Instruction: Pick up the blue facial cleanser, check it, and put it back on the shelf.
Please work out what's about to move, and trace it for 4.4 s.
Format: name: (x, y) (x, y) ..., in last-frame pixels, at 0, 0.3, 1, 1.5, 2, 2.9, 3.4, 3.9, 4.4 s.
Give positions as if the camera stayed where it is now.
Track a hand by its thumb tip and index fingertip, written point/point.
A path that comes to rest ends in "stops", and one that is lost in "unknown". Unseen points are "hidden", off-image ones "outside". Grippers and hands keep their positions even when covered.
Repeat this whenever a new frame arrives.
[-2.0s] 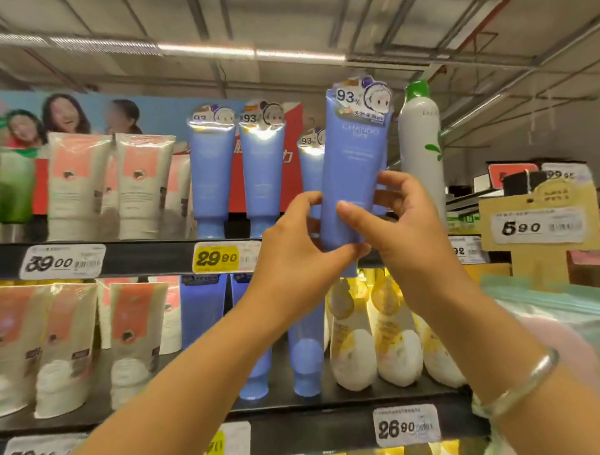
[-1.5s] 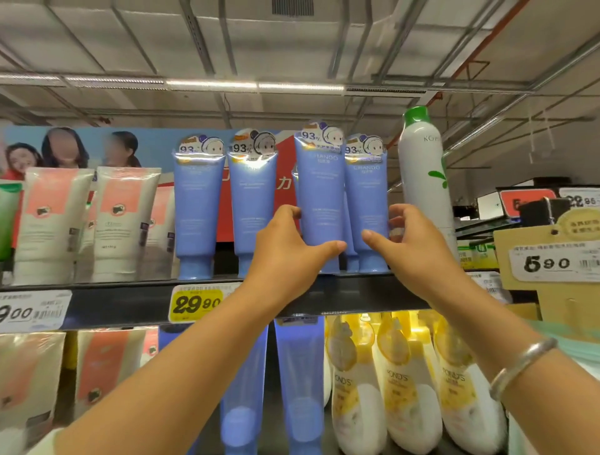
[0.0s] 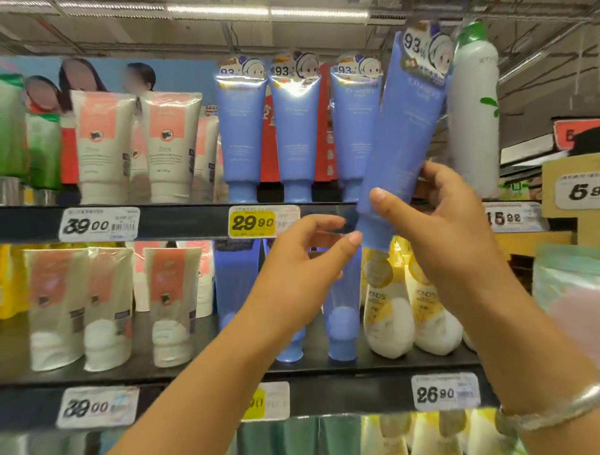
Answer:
blue facial cleanser tube: (403, 141) (304, 250) outside hidden outside hidden hidden hidden hidden
left hand: (361, 233)/(356, 220) (277, 347)/(285, 321) outside unknown
right hand: (370, 187)/(388, 162) (286, 295)/(299, 271) outside outside outside outside outside unknown

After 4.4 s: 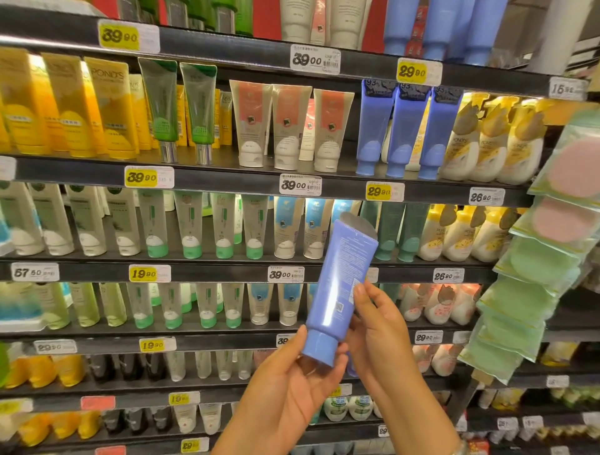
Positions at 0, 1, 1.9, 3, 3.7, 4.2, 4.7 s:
blue facial cleanser tube: (339, 289) (335, 292) (372, 310) (384, 278) (502, 153) (576, 25) outside
left hand: (311, 330)/(340, 331) (317, 348)/(325, 334) (341, 366)/(334, 328) (373, 316)/(375, 317) (476, 202)/(475, 189) (539, 87)/(545, 57) (530, 50)/(524, 37)
right hand: (349, 284)/(342, 280) (342, 294)/(324, 279) (363, 314)/(349, 298) (383, 277)/(374, 263) (488, 172)/(495, 153) (550, 52)/(588, 25) (528, 24)/outside

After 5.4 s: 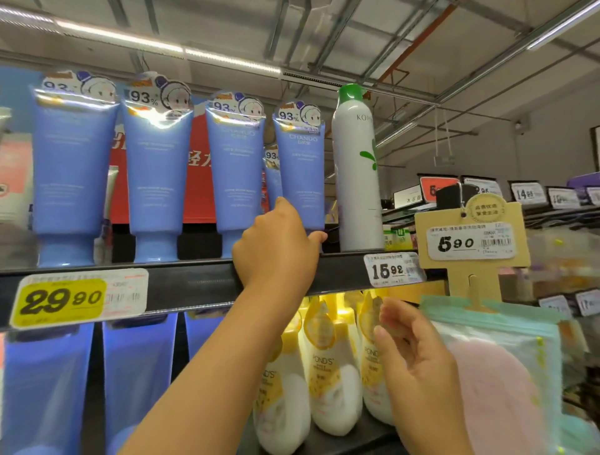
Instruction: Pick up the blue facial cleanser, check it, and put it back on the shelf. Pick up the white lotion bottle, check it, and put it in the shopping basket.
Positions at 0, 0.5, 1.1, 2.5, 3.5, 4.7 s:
blue facial cleanser tube: (302, 171) (300, 174) (275, 240) stops
white Pond's bottle with yellow pump: (374, 361) (382, 354) (401, 368) hidden hidden hidden
left hand: (322, 224)/(288, 215) (319, 227)/(283, 213) (322, 223)/(311, 204) unknown
right hand: (368, 330)/(374, 302) (365, 373)/(406, 327) (384, 376)/(401, 356) unknown

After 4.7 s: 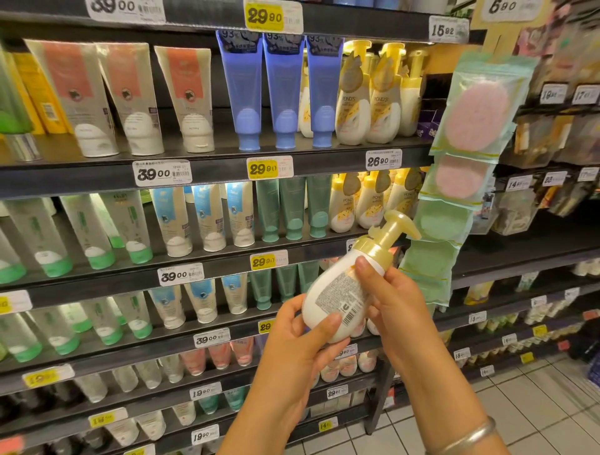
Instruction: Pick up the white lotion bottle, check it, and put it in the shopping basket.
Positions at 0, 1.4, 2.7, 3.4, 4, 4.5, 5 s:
white Pond's bottle with yellow pump: (349, 289) (343, 299) (280, 294) (341, 210) (411, 125) (421, 113) (420, 109)
left hand: (337, 314)/(326, 295) (352, 355)/(318, 304) (228, 320)/(268, 314) (325, 233)/(334, 226) (403, 139)/(400, 136) (405, 112)/(388, 85) (408, 114)/(371, 92)
right hand: (360, 263)/(346, 260) (360, 277)/(342, 276) (259, 276)/(293, 254) (336, 211)/(335, 205) (410, 122)/(405, 123) (414, 112)/(424, 99) (413, 117)/(438, 97)

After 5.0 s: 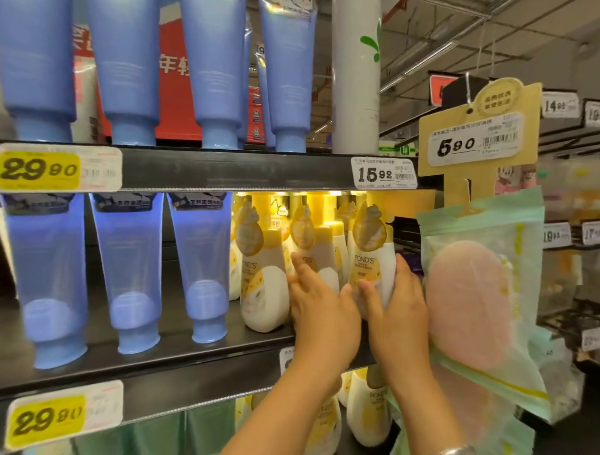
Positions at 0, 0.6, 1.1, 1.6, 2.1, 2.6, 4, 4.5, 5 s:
white Pond's bottle with yellow pump: (315, 251) (315, 251) (324, 258) (334, 292) outside hidden hidden hidden hidden
left hand: (350, 278)/(293, 244) (352, 284)/(293, 246) (358, 285)/(302, 250) (379, 335)/(346, 303) outside/(284, 441) unknown
right hand: (360, 280)/(394, 249) (368, 289)/(397, 260) (371, 275)/(389, 240) (353, 266)/(349, 250) (245, 440)/(259, 409) outside unknown

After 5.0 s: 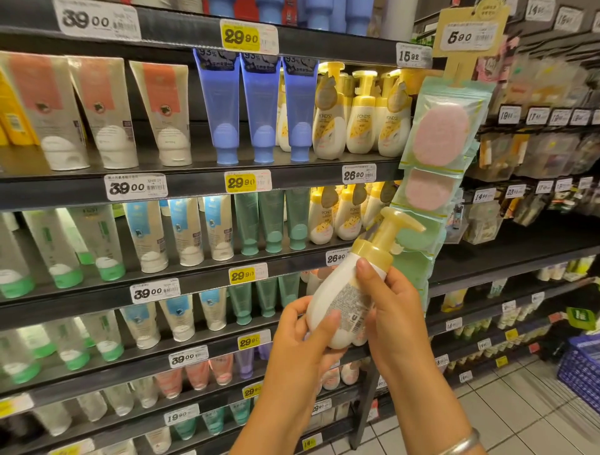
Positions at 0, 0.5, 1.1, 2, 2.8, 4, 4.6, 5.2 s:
white Pond's bottle with yellow pump: (351, 289) (348, 286) (343, 281) (376, 277) (412, 281) (372, 124) (367, 125) (364, 124)
left hand: (341, 312)/(330, 298) (316, 297)/(345, 300) (331, 307)/(342, 298) (375, 319)/(351, 276) (411, 302)/(405, 299) (349, 135)/(332, 116) (350, 137)/(326, 109) (350, 137)/(319, 125)
right hand: (359, 264)/(350, 259) (363, 261)/(350, 251) (352, 264)/(341, 253) (400, 272)/(382, 257) (417, 258)/(407, 249) (372, 121)/(366, 120) (358, 129)/(378, 108) (355, 139)/(374, 119)

